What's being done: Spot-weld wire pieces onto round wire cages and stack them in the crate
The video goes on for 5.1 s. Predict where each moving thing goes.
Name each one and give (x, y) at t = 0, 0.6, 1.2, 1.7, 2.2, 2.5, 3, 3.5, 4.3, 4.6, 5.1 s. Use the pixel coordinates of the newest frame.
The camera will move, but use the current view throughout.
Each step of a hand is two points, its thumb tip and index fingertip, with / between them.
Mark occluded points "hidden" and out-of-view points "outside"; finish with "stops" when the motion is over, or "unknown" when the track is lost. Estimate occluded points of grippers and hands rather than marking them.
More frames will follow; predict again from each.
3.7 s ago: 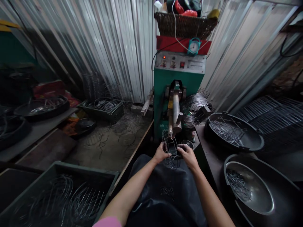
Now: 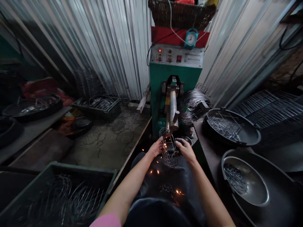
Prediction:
left hand: (161, 138)/(164, 142) (165, 154)/(167, 146) (166, 153)/(166, 142) (166, 151)/(165, 140) (167, 149)/(164, 137) (166, 151)/(163, 140) (167, 148)/(163, 138) (167, 146)/(163, 137) (165, 145)/(163, 141) (164, 145)/(161, 141) (163, 143)/(163, 144)
right hand: (175, 143)/(174, 141) (176, 150)/(176, 151) (176, 150)/(176, 152) (174, 143)/(174, 144) (174, 143)/(173, 145) (176, 154)/(176, 156) (173, 143)/(173, 145) (174, 144)/(174, 147) (173, 141)/(172, 141) (173, 146)/(172, 145) (173, 144)/(173, 145)

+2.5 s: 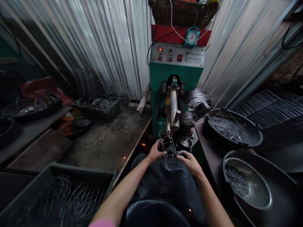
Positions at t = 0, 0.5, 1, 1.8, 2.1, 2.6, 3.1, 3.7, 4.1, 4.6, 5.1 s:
left hand: (167, 152)/(163, 140) (168, 148)/(164, 138) (168, 147)/(163, 138) (166, 146)/(164, 141) (165, 146)/(162, 141) (164, 144)/(163, 145) (164, 144)/(162, 143) (165, 147)/(165, 148) (164, 143)/(165, 145) (163, 153)/(160, 140) (162, 155)/(166, 145)
right hand: (177, 155)/(177, 157) (174, 144)/(174, 146) (175, 145)/(175, 148) (174, 142)/(173, 142) (174, 147)/(173, 146) (174, 145)/(174, 146) (175, 146)/(174, 148) (177, 155)/(176, 156) (175, 145)/(174, 146) (174, 153)/(175, 155) (175, 152)/(175, 154)

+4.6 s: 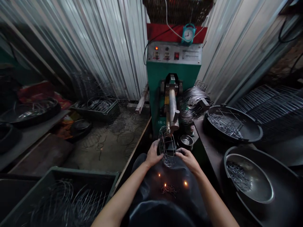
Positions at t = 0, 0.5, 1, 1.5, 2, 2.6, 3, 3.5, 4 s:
left hand: (164, 152)/(161, 140) (164, 154)/(167, 145) (164, 152)/(167, 146) (164, 152)/(166, 145) (167, 152)/(166, 142) (167, 152)/(166, 142) (168, 151)/(165, 140) (169, 151)/(164, 141) (168, 146)/(163, 138)
right hand: (175, 152)/(176, 154) (176, 151)/(176, 153) (175, 148)/(175, 150) (176, 148)/(175, 148) (175, 144)/(175, 146) (176, 146)/(175, 146) (175, 145)/(176, 147) (178, 152)/(177, 151) (175, 141)/(174, 141)

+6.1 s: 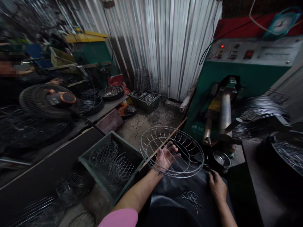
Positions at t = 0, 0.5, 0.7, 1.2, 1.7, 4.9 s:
round wire basket cage: (172, 151) (174, 152) (174, 150) (175, 151) (177, 156) hidden
left hand: (160, 147)/(171, 143) (162, 147)/(173, 145) (162, 146)/(172, 145) (164, 148)/(172, 145) (166, 152)/(174, 146) unknown

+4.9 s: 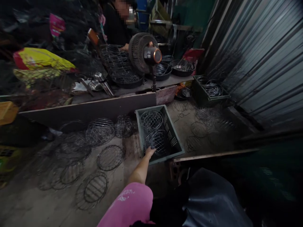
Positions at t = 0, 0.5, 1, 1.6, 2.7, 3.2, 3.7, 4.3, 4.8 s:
round wire rack with crossbars: hidden (158, 141) (259, 208) outside outside outside outside outside outside

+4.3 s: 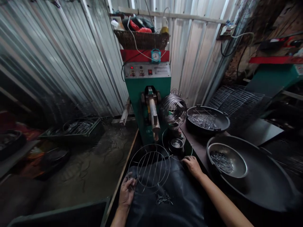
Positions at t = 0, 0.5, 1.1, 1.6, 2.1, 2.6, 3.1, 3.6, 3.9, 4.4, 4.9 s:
round wire rack with crossbars: (150, 168) (151, 168) (150, 167) (150, 166) (151, 169) (157, 169) (166, 180) (168, 182) (166, 176) (144, 159) (144, 161)
large wire ring: (178, 144) (181, 140) (174, 121) (181, 136) (195, 148) (216, 168) (172, 175) (174, 183) (177, 180) (154, 156) (149, 158)
left hand: (133, 179)/(131, 174) (134, 179)/(132, 174) (133, 178)/(131, 174) (133, 177)/(131, 173) (135, 178)/(133, 174) (143, 169)/(144, 166) (148, 172)/(153, 173) (148, 170)/(152, 176) (152, 156)/(155, 163) (153, 155)/(148, 150) (138, 173)/(134, 160)
right hand: (185, 162)/(181, 162) (194, 152)/(193, 151) (184, 131)/(183, 129) (194, 145)/(192, 142) (202, 151)/(198, 148) (226, 154)/(220, 144) (166, 147)/(165, 149) (165, 153)/(163, 148) (162, 179)/(159, 172) (159, 161)/(154, 154) (156, 158)/(153, 155)

